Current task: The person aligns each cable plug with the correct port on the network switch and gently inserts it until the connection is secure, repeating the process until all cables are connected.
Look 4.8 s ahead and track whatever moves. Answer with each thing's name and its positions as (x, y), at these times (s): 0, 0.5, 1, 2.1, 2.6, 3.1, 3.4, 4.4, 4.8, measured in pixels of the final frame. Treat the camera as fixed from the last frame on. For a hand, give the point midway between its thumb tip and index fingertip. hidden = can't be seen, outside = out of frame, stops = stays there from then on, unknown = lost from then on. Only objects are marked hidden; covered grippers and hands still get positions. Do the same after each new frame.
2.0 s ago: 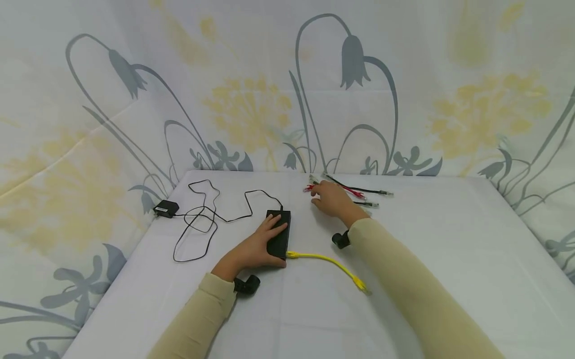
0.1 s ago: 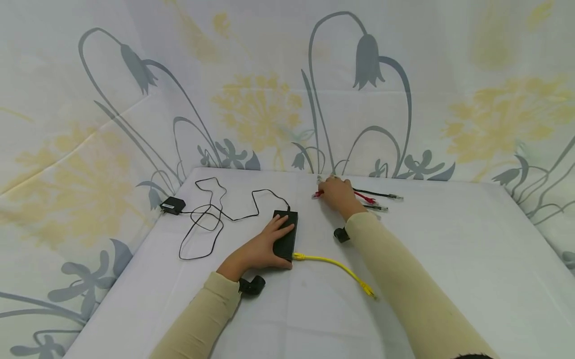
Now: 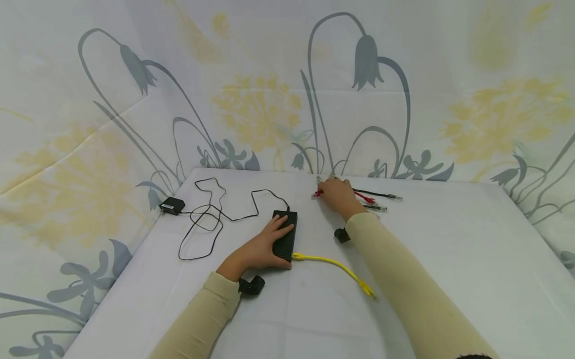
red network cable: (361, 196) (363, 196) (365, 196) (371, 216) (369, 221) (369, 228) (369, 231) (364, 236) (361, 240)
right hand: (322, 194) (323, 194) (323, 193) (332, 211) (330, 213) (325, 220) (321, 222) (312, 233) (309, 240)

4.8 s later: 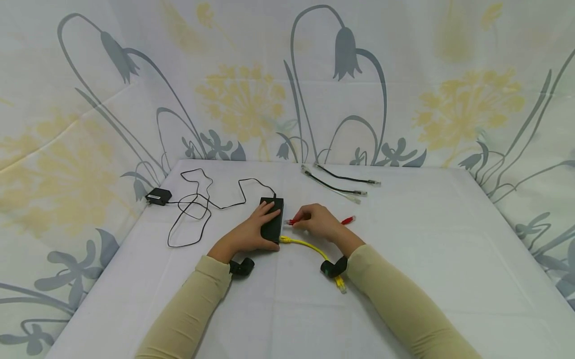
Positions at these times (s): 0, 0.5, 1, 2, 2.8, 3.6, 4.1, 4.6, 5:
red network cable: (343, 222) (342, 227) (341, 228) (338, 230) stops

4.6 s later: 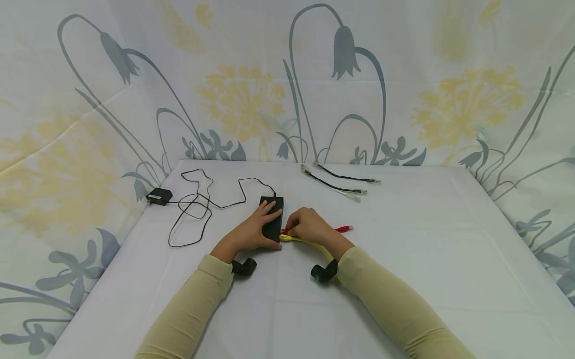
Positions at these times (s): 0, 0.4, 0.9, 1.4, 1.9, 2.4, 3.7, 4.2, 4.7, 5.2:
red network cable: (337, 230) (338, 232) (287, 232) (287, 232) (291, 233) (317, 236) stops
dark green network cable: (333, 186) (333, 186) (333, 186) (333, 186) (333, 186) (333, 186) (333, 186) (333, 186) (310, 173) (310, 173)
right hand: (290, 232) (290, 232) (290, 233) (290, 233) (289, 228) (298, 208) (310, 186) (312, 187) (316, 187) (318, 187)

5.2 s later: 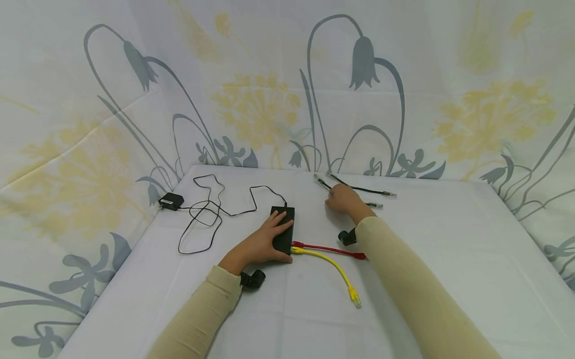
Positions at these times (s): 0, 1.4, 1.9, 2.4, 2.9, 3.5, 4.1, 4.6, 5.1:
dark green network cable: (330, 188) (336, 183) (333, 192) (335, 199) (331, 203) (324, 209) (323, 208) (330, 211) (366, 216)
right hand: (331, 196) (341, 189) (340, 192) (339, 195) (330, 195) (318, 203) (317, 201) (314, 205) (312, 207)

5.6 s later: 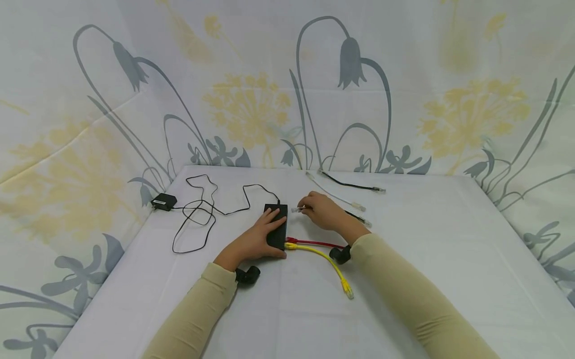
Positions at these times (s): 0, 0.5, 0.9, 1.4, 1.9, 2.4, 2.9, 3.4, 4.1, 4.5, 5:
dark green network cable: (349, 213) (343, 217) (344, 223) (344, 228) (345, 230) (347, 233) (358, 243) (359, 245) (354, 244) stops
right hand: (302, 209) (298, 215) (298, 219) (297, 223) (298, 226) (299, 229) (298, 233) stops

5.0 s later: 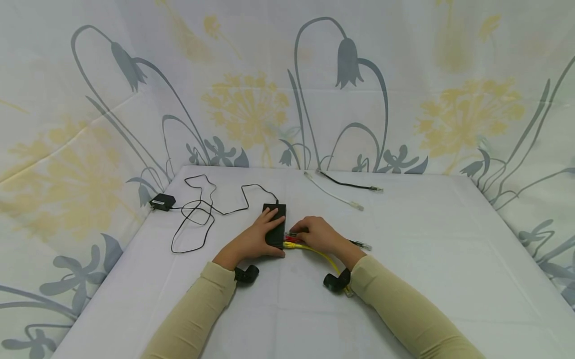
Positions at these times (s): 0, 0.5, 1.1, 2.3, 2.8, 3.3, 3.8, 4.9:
dark green network cable: (351, 241) (351, 241) (349, 240) (356, 239) (322, 233) stops
right hand: (295, 233) (295, 232) (294, 232) (294, 233) (301, 227) (317, 215) (332, 207) (346, 205)

